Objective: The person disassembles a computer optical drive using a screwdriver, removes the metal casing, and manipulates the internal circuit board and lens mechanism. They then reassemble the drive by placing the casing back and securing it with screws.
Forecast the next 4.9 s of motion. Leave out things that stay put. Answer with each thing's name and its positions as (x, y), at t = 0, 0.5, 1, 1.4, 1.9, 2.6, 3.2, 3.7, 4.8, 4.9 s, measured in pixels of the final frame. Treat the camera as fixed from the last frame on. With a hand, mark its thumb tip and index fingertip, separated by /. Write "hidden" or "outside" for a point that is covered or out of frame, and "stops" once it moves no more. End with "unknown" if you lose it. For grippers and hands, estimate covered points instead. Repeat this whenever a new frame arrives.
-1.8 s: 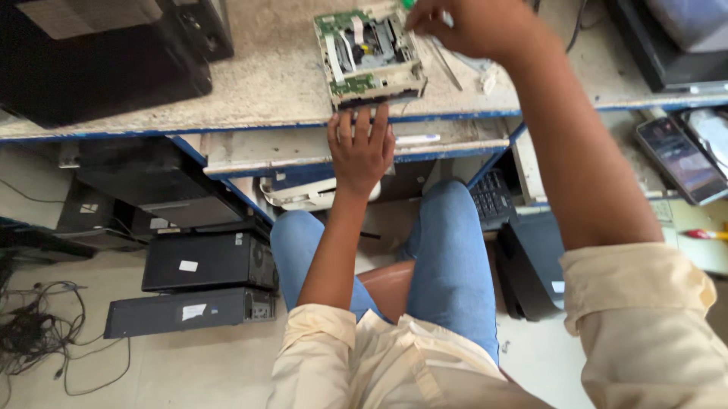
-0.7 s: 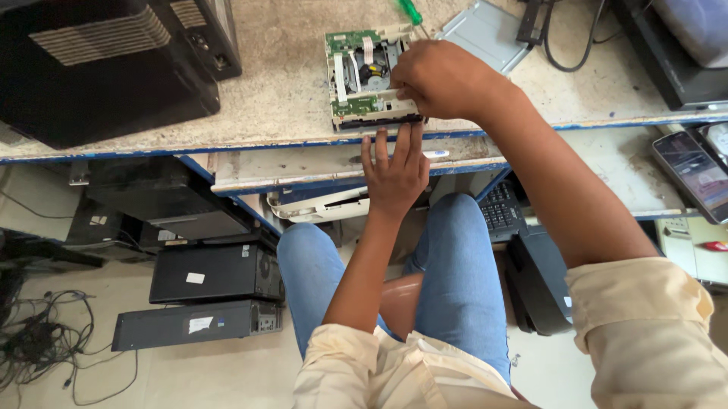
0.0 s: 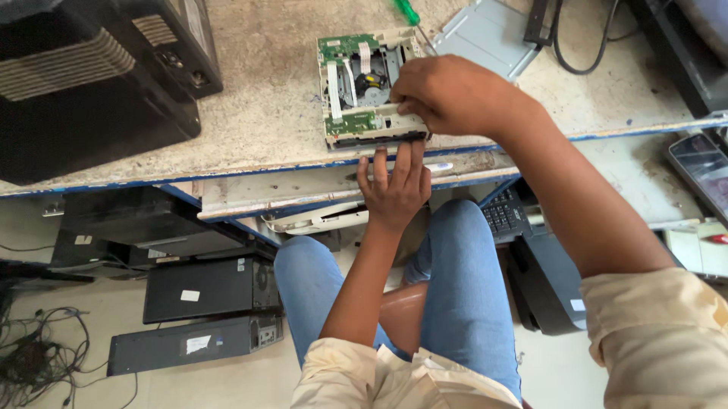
optical drive mechanism with beige frame: (371, 90) (383, 84) (380, 98) (383, 106) (387, 110) (386, 112) (388, 112) (387, 111) (383, 105) (382, 105)
left hand: (418, 162)/(416, 140) (432, 170)/(429, 145) (402, 61)/(402, 22) (409, 54)/(405, 42) (398, 48)/(403, 38) (397, 55)/(415, 35) (400, 58)/(434, 15) (402, 60)/(427, 26) (405, 50)/(406, 19) (401, 56)/(396, 31)
right hand: (406, 111)/(401, 101) (428, 16)/(427, 10) (439, 55)/(424, 39) (437, 72)/(424, 46) (437, 65)/(426, 44) (438, 79)/(419, 40) (436, 65)/(425, 42) (440, 64)/(433, 40) (437, 64)/(420, 39) (435, 64)/(421, 40)

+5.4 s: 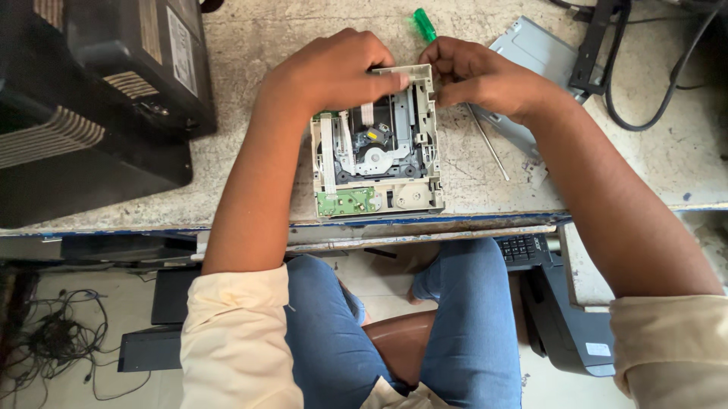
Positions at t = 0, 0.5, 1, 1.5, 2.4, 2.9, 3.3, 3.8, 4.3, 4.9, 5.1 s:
optical drive mechanism with beige frame: (377, 143) (377, 141) (413, 109) (418, 110) (420, 116) (410, 121) (382, 88) (370, 72) (358, 74) (376, 41) (372, 46)
grey metal drive casing with raised sides: hidden hidden hidden hidden hidden hidden hidden (370, 148) (373, 145) (376, 115) (373, 119)
left hand: (395, 82)/(373, 84) (370, 45)/(325, 83) (379, 15)/(377, 26) (363, 31)/(381, 31) (374, 45)/(377, 49) (371, 58)/(382, 55) (343, 10)/(347, 14) outside outside/(299, 28) (301, 21)/outside (303, 33)/outside
right hand: (439, 105)/(418, 76) (439, 108)/(416, 74) (477, 60)/(460, 32) (406, 62)/(412, 47) (384, 62)/(399, 44) (415, 192)/(404, 140) (397, 165)/(391, 124) (381, 149)/(376, 103) (394, 142)/(377, 100) (415, 95)/(406, 51) (412, 100)/(402, 60)

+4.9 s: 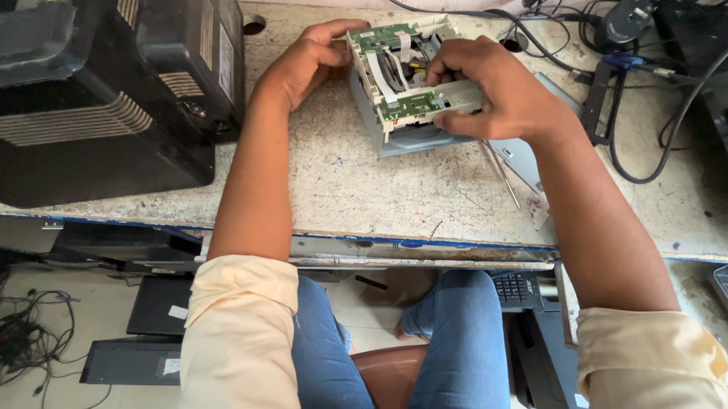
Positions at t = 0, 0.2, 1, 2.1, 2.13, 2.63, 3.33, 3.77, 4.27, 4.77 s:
optical drive mechanism with beige frame: (415, 77) (410, 81) (463, 44) (458, 59) (458, 59) (473, 56) (450, 66) (423, 96) (420, 130) (417, 158)
grey metal drive casing with raised sides: (407, 136) (403, 141) (410, 122) (414, 124) (414, 125) (413, 124) (397, 122) (341, 98) (343, 101) (345, 105)
left hand: (346, 60)/(368, 26) (345, 69)/(372, 36) (352, 65)/(367, 53) (370, 83)/(374, 71) (369, 84)/(374, 72) (358, 83)/(363, 74) (352, 92)/(338, 83) (304, 81)/(284, 52) unknown
right hand: (443, 123)/(439, 88) (438, 128)/(433, 95) (518, 68)/(491, 33) (531, 52)/(542, 55) (531, 52)/(542, 57) (548, 47)/(552, 46) (571, 36)/(539, 29) (523, 30)/(475, 34) (460, 50)/(443, 66) (435, 88)/(444, 120)

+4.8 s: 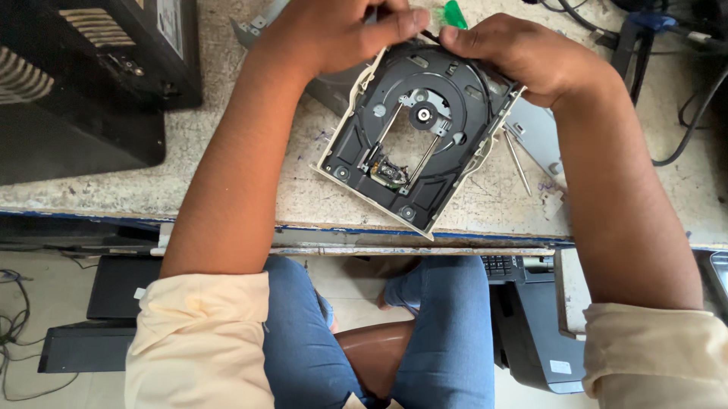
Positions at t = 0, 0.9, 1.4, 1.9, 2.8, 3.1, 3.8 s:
optical drive mechanism with beige frame: (419, 131) (400, 159) (397, 162) (416, 153) stops
grey metal drive casing with raised sides: (324, 74) (324, 74) (324, 74) (324, 74) (324, 74) (324, 74) (334, 17)
right hand: (447, 34)/(455, 78) (407, 177)/(388, 164) (396, 188)/(383, 185) (428, 18)/(430, 13) (434, 22)/(427, 19) (463, 11)/(457, 1) (475, 62)/(476, 35)

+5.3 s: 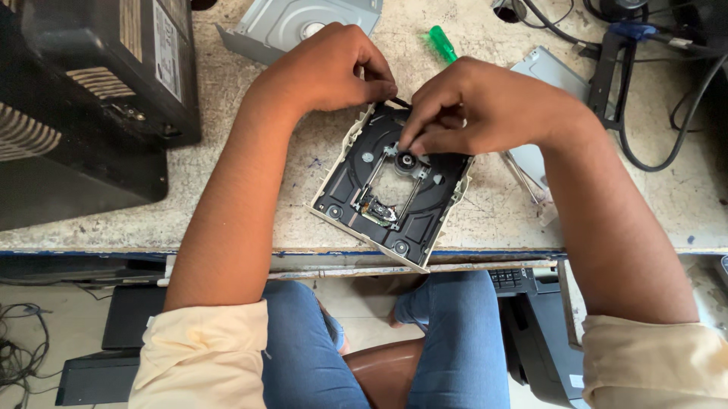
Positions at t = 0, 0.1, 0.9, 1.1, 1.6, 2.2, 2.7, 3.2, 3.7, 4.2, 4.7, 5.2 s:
left hand: (387, 97)/(389, 85) (386, 97)/(388, 87) (385, 99)/(386, 89) (385, 99)/(386, 89) (394, 121)/(381, 94) (383, 111)/(383, 93) (379, 110)/(383, 93) (381, 111)/(382, 96) (384, 112)/(381, 93) (381, 91)/(386, 81) (376, 69)/(379, 63) (376, 69)/(377, 61)
right hand: (418, 156)/(401, 150) (431, 151)/(409, 150) (440, 153)/(421, 158) (428, 165)/(411, 151) (424, 174)/(408, 150) (388, 228)/(363, 204) (409, 195)/(377, 171) (405, 191)/(377, 168) (406, 196)/(376, 174) (414, 135)/(402, 115) (415, 107)/(421, 135) (414, 123)/(417, 146)

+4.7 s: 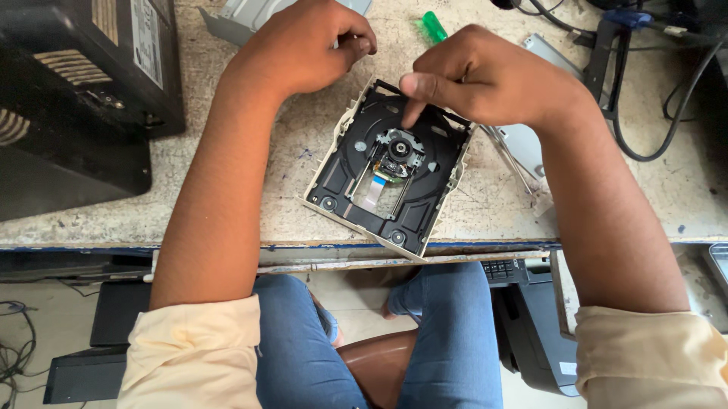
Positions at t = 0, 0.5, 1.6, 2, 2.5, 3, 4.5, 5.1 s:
right hand: (405, 88)/(411, 119) (404, 105)/(407, 130) (402, 123)/(415, 144) (400, 119)/(408, 142) (407, 119)/(449, 140) (399, 128)/(425, 144) (408, 185)/(377, 170) (410, 192)/(377, 171)

